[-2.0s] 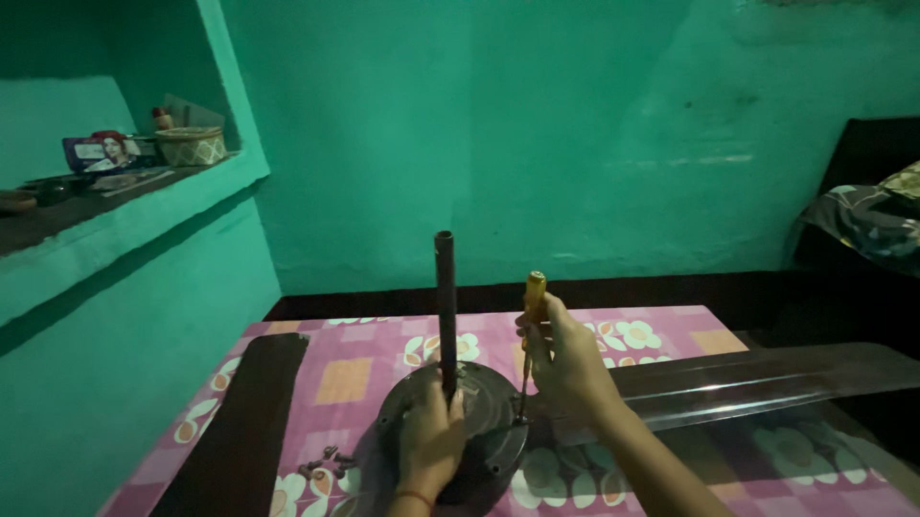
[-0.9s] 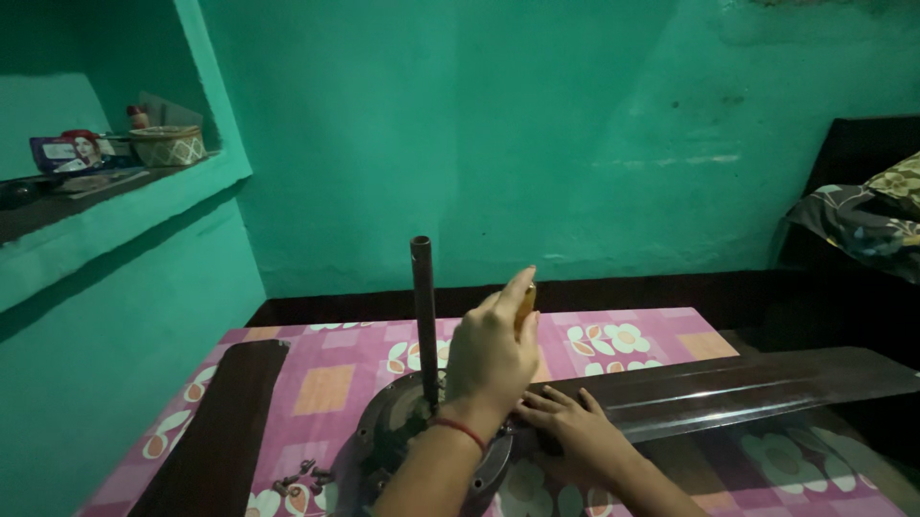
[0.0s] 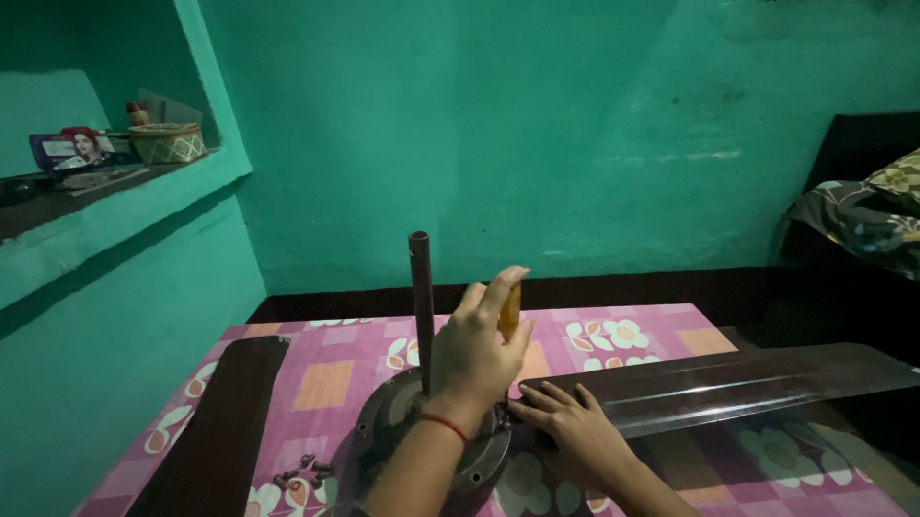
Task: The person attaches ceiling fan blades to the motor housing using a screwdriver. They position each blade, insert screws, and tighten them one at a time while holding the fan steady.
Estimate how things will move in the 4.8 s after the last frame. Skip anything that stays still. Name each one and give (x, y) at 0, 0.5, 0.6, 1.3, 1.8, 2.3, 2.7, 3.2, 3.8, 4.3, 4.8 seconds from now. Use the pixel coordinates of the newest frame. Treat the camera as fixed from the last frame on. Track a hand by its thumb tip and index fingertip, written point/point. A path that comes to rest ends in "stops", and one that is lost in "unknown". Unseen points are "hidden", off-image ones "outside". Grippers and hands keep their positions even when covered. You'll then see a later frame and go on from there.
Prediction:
yellow-handled screwdriver: (509, 329) (517, 330) (514, 329) (490, 344) (545, 487) outside (395, 482) (247, 443) (261, 405) (291, 324) (449, 264)
small dark screw: hidden hidden hidden hidden (519, 415) (473, 424) (342, 433) (291, 451) hidden hidden hidden
left hand: (525, 324)/(519, 273) (527, 323)/(528, 267) (524, 322)/(520, 270) (502, 332)/(489, 272) outside/(550, 470) outside outside (256, 454)/(246, 443) (261, 410)/(257, 418) (286, 335)/(281, 307) (470, 266)/(442, 202)
right hand: (537, 450)/(508, 402) (524, 432)/(513, 400) (521, 422)/(518, 393) (510, 427)/(501, 416) (528, 423)/(528, 404) (478, 426)/(466, 414) (349, 449)/(341, 430) (295, 451)/(297, 453) (302, 442)/(300, 429) (344, 461)/(348, 441) (528, 423)/(523, 396)

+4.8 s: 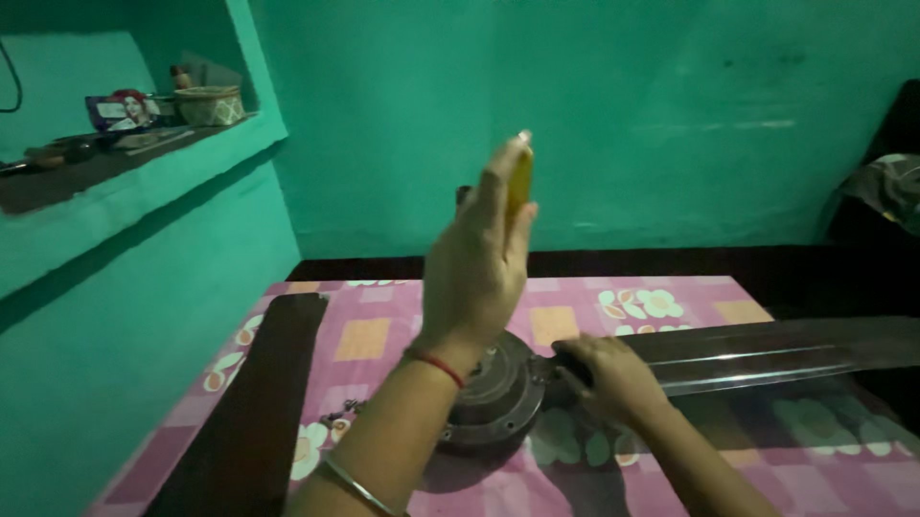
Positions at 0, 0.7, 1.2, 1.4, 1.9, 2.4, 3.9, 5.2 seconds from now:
yellow-handled screwdriver: (516, 201) (538, 281) (545, 276) (549, 276) (555, 273) stops
left hand: (534, 205)/(516, 138) (549, 288)/(539, 228) (556, 282)/(548, 223) (556, 282)/(550, 221) (563, 271)/(561, 213) (567, 268)/(559, 210) (565, 270)/(562, 208) (572, 266)/(574, 212)
right hand: (566, 373)/(562, 350) (549, 386)/(549, 348) (547, 387)/(546, 349) (548, 386)/(547, 349) (550, 408)/(551, 347) (606, 428)/(562, 344) (599, 429)/(561, 343) (591, 434)/(563, 335)

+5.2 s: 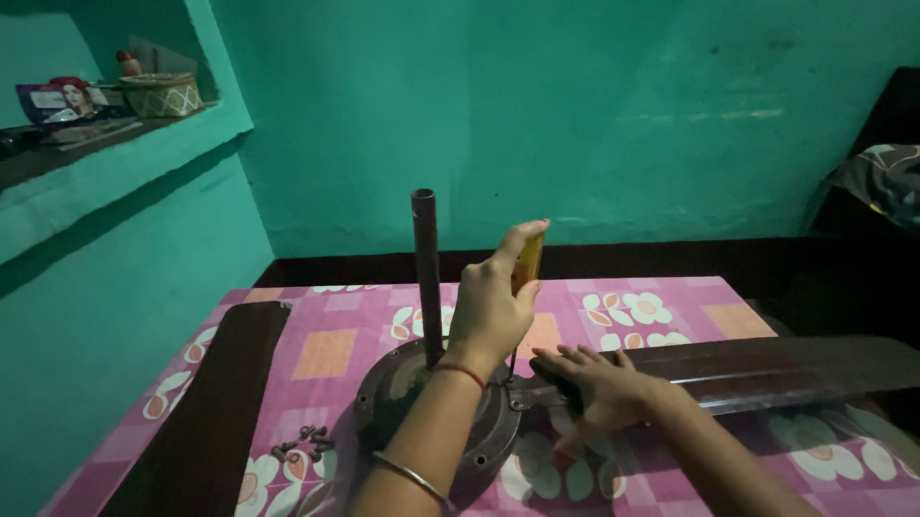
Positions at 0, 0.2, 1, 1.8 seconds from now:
glossy brown fan blade with bracket: (740, 375) (736, 384) (755, 398) (739, 387)
right hand: (565, 464)/(536, 350) (583, 459)/(539, 360) (601, 481)/(571, 352) (720, 376)/(733, 378)

